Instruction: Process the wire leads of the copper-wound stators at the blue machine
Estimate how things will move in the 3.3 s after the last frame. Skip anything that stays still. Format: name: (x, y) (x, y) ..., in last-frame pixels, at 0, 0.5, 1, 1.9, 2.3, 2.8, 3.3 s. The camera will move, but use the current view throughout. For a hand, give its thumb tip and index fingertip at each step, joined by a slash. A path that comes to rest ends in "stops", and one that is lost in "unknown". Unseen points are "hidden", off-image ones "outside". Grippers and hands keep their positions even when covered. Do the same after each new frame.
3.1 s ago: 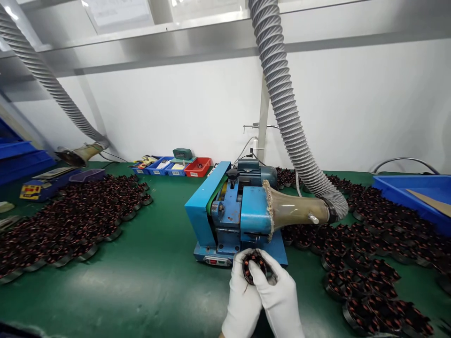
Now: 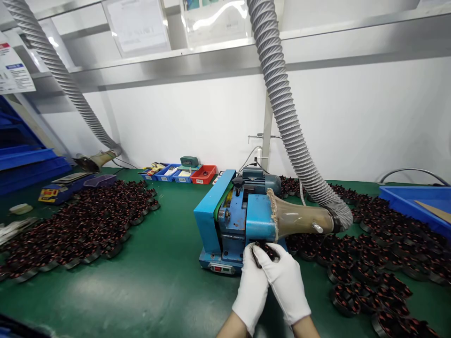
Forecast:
copper-wound black stator: (265, 254) (262, 258) (265, 284) (257, 324) (257, 309) (261, 270) (264, 260)
left hand: (267, 254)/(259, 243) (262, 263)/(255, 249) (265, 285)/(261, 261) outside/(260, 300) outside/(263, 289) (260, 271)/(256, 255) (264, 266)/(261, 252)
right hand: (256, 244)/(259, 245) (252, 253)/(256, 251) (257, 276)/(260, 263) (282, 273)/(278, 271) (258, 279)/(258, 277) (250, 276)/(256, 255) (254, 263)/(257, 251)

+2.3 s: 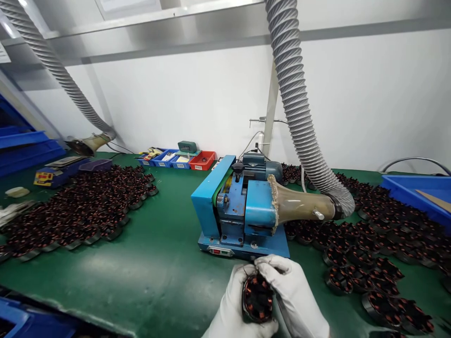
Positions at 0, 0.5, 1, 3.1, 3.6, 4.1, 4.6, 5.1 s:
copper-wound black stator: (257, 298) (260, 256) (263, 247) hidden (253, 305) (258, 314) (260, 269) (259, 243)
left hand: (268, 321)/(262, 273) (258, 256)/(255, 241) (262, 251)/(260, 238) unknown
right hand: (257, 265)/(256, 263) (249, 261)/(254, 241) (252, 249)/(256, 237) (274, 290)/(274, 264) (295, 264)/(283, 260) (286, 255)/(279, 253) (276, 253)/(275, 241) (256, 235)/(256, 230)

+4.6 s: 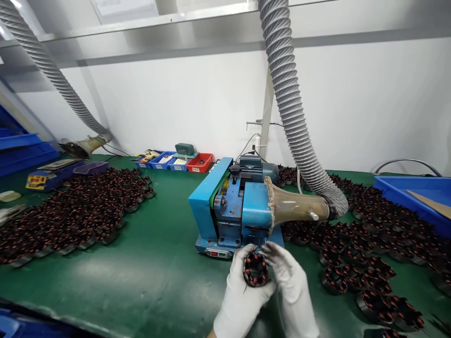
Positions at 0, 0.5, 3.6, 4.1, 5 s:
copper-wound black stator: (256, 269) (256, 244) hidden hidden hidden
copper-wound black stator: (335, 279) (335, 279) (258, 252) (261, 249) (252, 304)
left hand: (266, 282)/(253, 248) (261, 245)/(254, 232) (261, 255)/(252, 238) (266, 251)/(255, 236) (271, 325)/(258, 271)
right hand: (271, 253)/(271, 241) (253, 236)/(253, 231) (246, 250)/(253, 240) (250, 242)/(255, 241) (263, 281)/(264, 297)

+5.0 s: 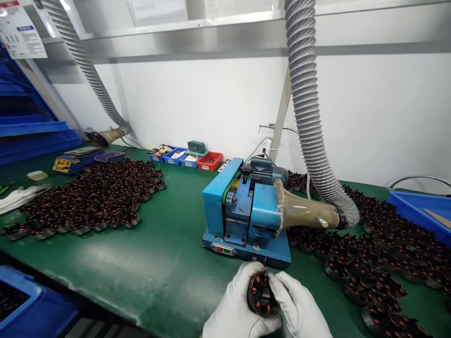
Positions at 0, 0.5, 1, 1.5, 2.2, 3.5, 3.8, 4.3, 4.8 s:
copper-wound black stator: (261, 293) (267, 302) (267, 299) (265, 259) (268, 262) (253, 298) (245, 300) (251, 307) (261, 304)
left hand: (274, 321)/(264, 268) (278, 326)/(269, 274) (269, 308)/(273, 274) (265, 259)/(264, 245) (264, 258)/(265, 246) (256, 310)/(260, 272) (239, 303)/(255, 276) unknown
right hand: (269, 277)/(269, 293) (268, 271)/(265, 267) (262, 261)/(260, 260) (252, 260)/(260, 242) (256, 252)/(260, 244) (254, 280)/(258, 281) (260, 282)/(260, 270) (266, 283)/(259, 272) (268, 261)/(267, 277)

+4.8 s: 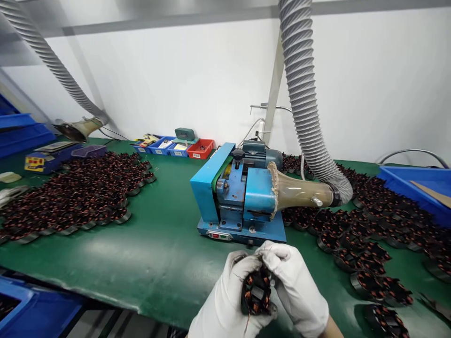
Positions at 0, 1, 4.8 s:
copper-wound black stator: (256, 290) (256, 228) hidden
copper-wound black stator: (366, 284) (366, 284) (281, 279)
left hand: (269, 306)/(259, 260) (263, 234)/(257, 219) (271, 307)/(267, 256)
right hand: (262, 247)/(262, 263) (255, 225)/(255, 220) (275, 295)/(273, 288)

